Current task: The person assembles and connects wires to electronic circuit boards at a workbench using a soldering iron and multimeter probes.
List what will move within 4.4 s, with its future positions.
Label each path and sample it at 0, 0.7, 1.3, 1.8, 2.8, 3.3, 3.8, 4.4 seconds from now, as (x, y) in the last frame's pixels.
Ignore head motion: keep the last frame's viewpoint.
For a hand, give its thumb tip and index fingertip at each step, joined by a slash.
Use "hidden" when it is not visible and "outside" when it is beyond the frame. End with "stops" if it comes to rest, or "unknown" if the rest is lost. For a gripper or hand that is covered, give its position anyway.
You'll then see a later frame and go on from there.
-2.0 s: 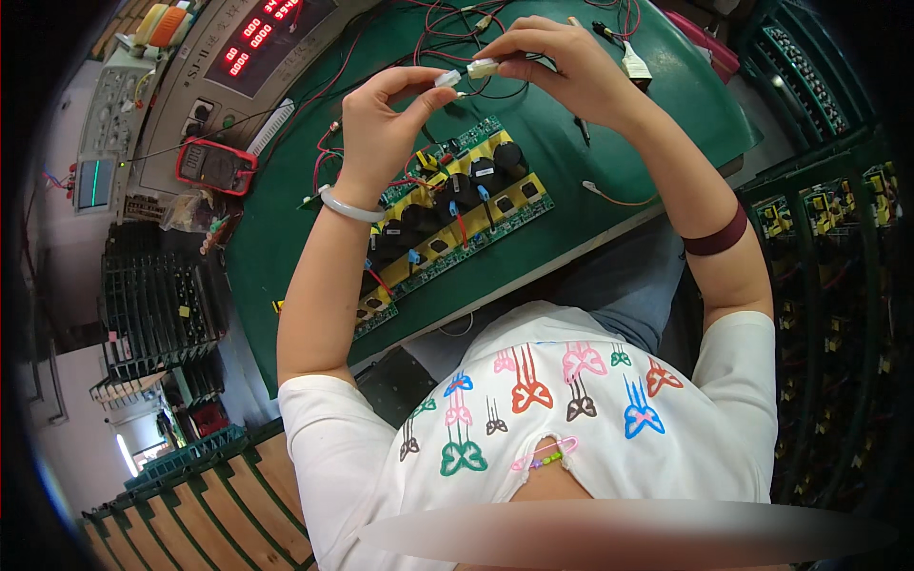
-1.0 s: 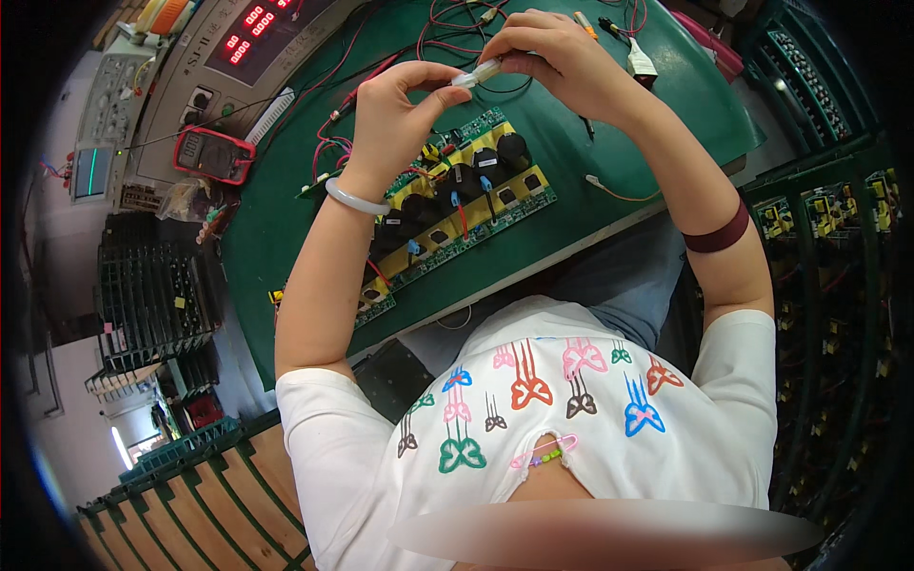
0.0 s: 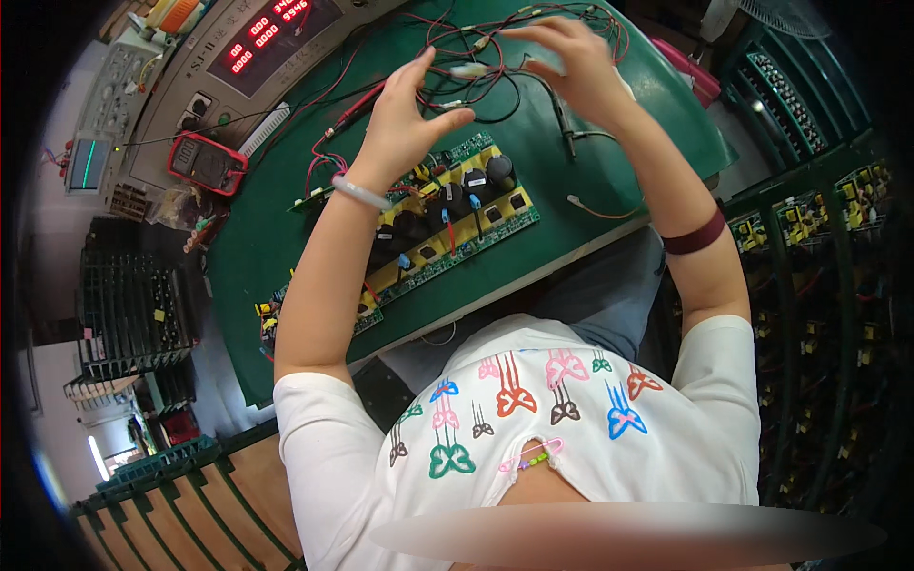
gray test probe with yellow ground lead: (563, 126) (563, 126) (595, 108) (559, 185) (557, 221) (556, 218) (554, 229) (586, 209)
left hand: (468, 113)/(431, 53) (589, 226)/(598, 200) (591, 243)/(597, 225) (517, 289)/(517, 276) (495, 274)/(493, 268) (496, 264)/(494, 257) (506, 271)/(503, 263) (493, 267)/(492, 263)
right hand: (524, 57)/(513, 37) (617, 97)/(616, 87) (591, 74)/(594, 83) (576, 179)/(590, 159) (538, 229)/(548, 224) (532, 226)/(542, 223) (543, 227)/(552, 227) (564, 214)/(572, 212)

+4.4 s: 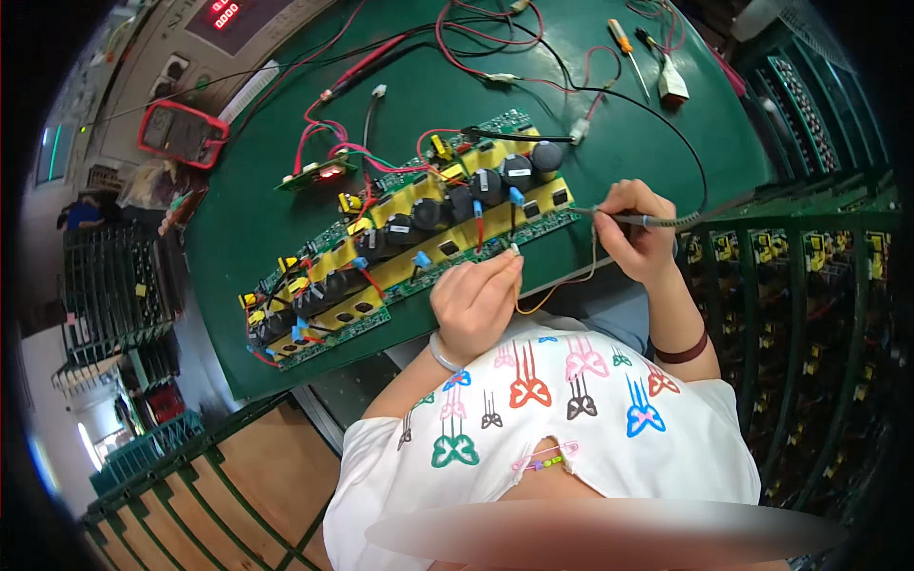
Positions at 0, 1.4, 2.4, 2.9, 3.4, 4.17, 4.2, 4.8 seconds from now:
gray test probe with yellow ground lead: (636, 220) (582, 63) (530, 65) (502, 57) (501, 79) (475, 77) (475, 77) (527, 51)
left hand: (515, 266)/(517, 264) (522, 280)/(525, 268) (526, 289)/(531, 274) (521, 283)/(526, 272) (524, 287)/(525, 274) (527, 282)/(528, 264) (527, 282)/(528, 263) (514, 274)/(517, 260)
right hand: (599, 214)/(608, 214) (562, 80)/(570, 77) (541, 90)/(559, 93) (515, 71)/(524, 87) (498, 99)/(516, 107) (503, 93)/(521, 103) (503, 93)/(519, 103) (521, 51)/(529, 68)

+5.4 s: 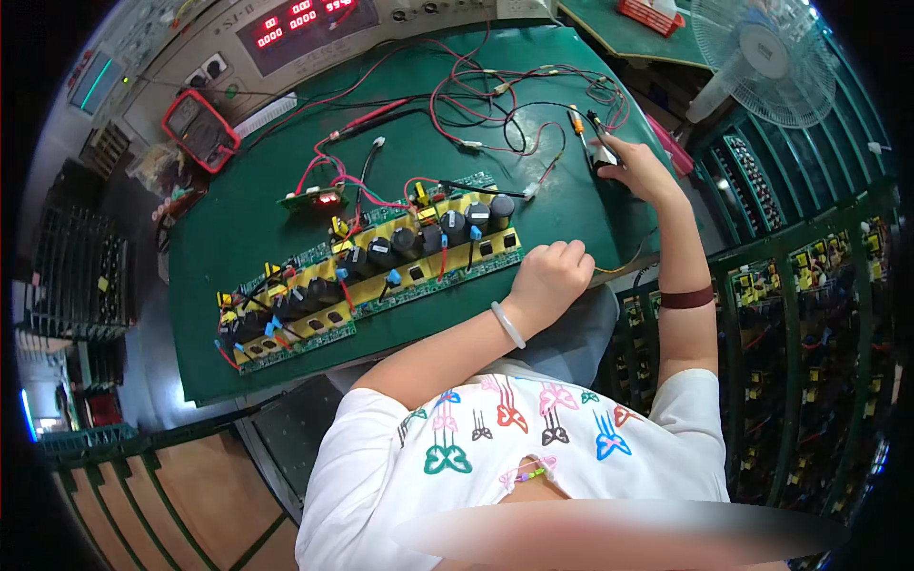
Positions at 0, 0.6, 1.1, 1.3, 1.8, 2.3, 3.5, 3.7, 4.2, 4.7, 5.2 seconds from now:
red and black supply cable with white connector: (533, 188) (533, 188) (508, 204) (521, 199) (546, 190) (549, 162) (536, 119) (514, 122) (448, 132) (428, 156) (433, 164)
black board lead with white plug: (526, 196) (526, 196) (498, 200) (525, 194) (534, 195) (533, 163) hidden hidden (526, 210) stops
black board lead with white plug: (378, 143) (378, 143) (378, 143) (378, 143) (378, 143) (378, 143) (378, 143) (378, 143) (398, 122) (403, 173) (412, 174)
small green LED board with pink wires: (311, 198) (311, 198) (311, 198) (311, 198) (311, 198) hidden (263, 214) (267, 206) (274, 215) stops
white inline power switch: (607, 151) (593, 139) (575, 142) stops
left hand: (572, 275)/(579, 258) (430, 287)/(434, 267) (398, 201)/(406, 188) (400, 206)/(413, 199) (407, 200)/(418, 193) (361, 191)/(374, 191) (334, 240)/(321, 242) (335, 232)/(327, 227) (385, 148)/(392, 133) (386, 191)/(392, 181) (392, 192)/(398, 184)
right hand: (602, 172)/(593, 141) (585, 154)/(596, 112) (478, 206)/(484, 199) (517, 183)/(519, 177) (546, 193)/(536, 178) (535, 169)/(528, 159) (517, 130)/(502, 110) (502, 132)/(485, 115) (451, 141)/(444, 122) (432, 150)/(414, 144) (436, 158)/(417, 152)

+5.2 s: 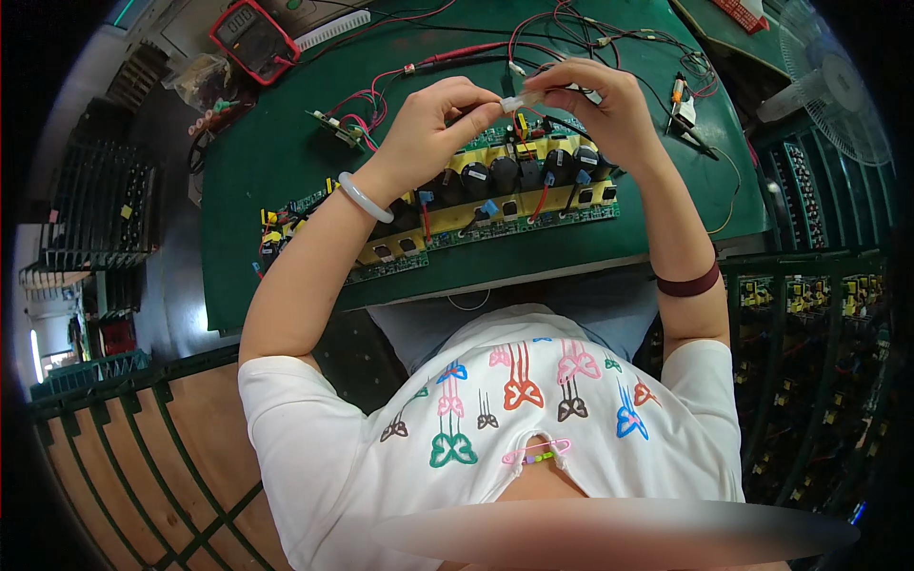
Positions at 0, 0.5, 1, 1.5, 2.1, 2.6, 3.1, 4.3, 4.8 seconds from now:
gray test probe with yellow ground lead: (693, 138) (693, 138) (693, 138) (693, 138) (689, 136) (703, 153) (560, 224) (537, 234) (539, 244)
red and black supply cable with white connector: (530, 98) (514, 110) (583, 140) stops
black board lead with white plug: (510, 104) (513, 123) (572, 141) stops
left hand: (498, 116)/(501, 109) (513, 140)/(516, 129) (505, 81)/(518, 44) (674, 233)/(684, 221) (663, 265)/(663, 260) (627, 297)/(648, 284) (458, 282)/(462, 268) (464, 259)/(469, 255) (473, 263)/(475, 259)
right hand: (549, 91)/(532, 80) (532, 95)/(511, 80) (678, 113)/(672, 100) (663, 112)/(663, 102) (684, 149)/(686, 130) (682, 147)/(684, 144) (547, 238)/(554, 223) (522, 246)/(522, 232) (529, 247)/(530, 237)

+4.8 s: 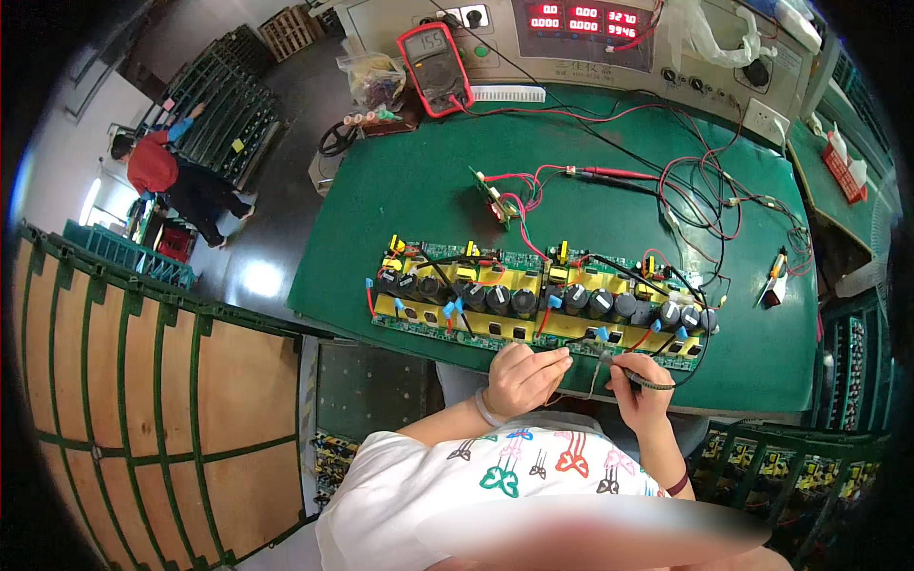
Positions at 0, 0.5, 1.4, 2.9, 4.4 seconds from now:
gray test probe with yellow ground lead: (631, 375) (645, 381) (645, 381) (650, 235) (660, 244)
right hand: (613, 369)/(618, 362) (631, 371)/(636, 369) (637, 372)/(638, 372) (651, 236)/(655, 243) (661, 242)/(662, 254)

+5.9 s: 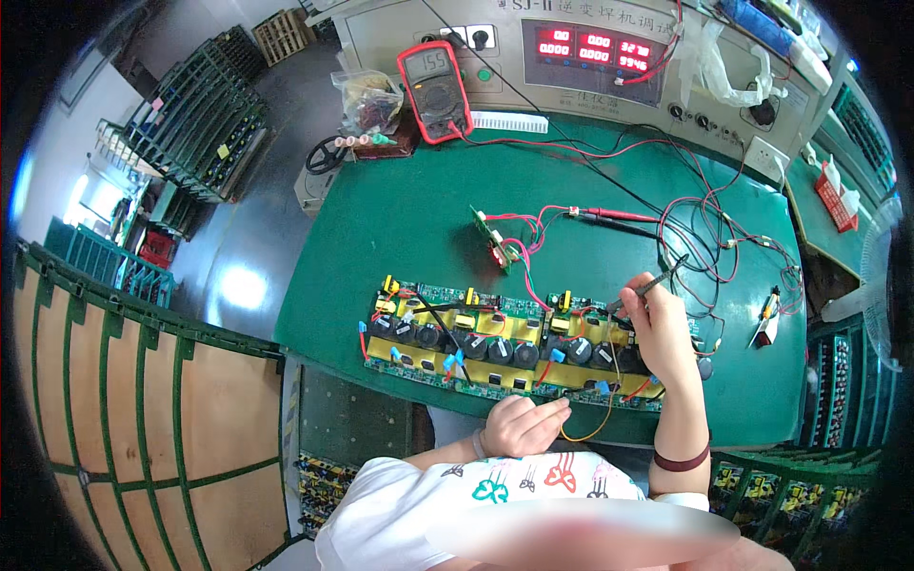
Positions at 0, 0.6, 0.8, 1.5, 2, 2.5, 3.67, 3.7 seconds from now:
gray test probe with yellow ground lead: (638, 293) (744, 372) (793, 361) (766, 337) stops
black board lead with white plug: hidden (691, 338) (691, 338) (691, 338) hidden hidden (683, 303) (681, 304)
small green LED board with pink wires: (493, 240) (493, 240) (493, 240) (493, 240) (493, 240) (493, 240) (455, 221) (454, 222)
left hand: (555, 417)/(567, 413) (574, 434)/(588, 435) (629, 459)/(652, 460) (672, 434)/(696, 427) (507, 284)/(524, 268) (534, 295)/(568, 288) (455, 277)/(456, 276) (452, 277)/(451, 276)
right hand: (627, 293)/(630, 296) (769, 340)/(742, 354) (779, 355)/(772, 357) (749, 320)/(765, 287) (626, 337)/(628, 328) (666, 292)/(666, 289) (687, 319)/(689, 312) (688, 314)/(691, 306)

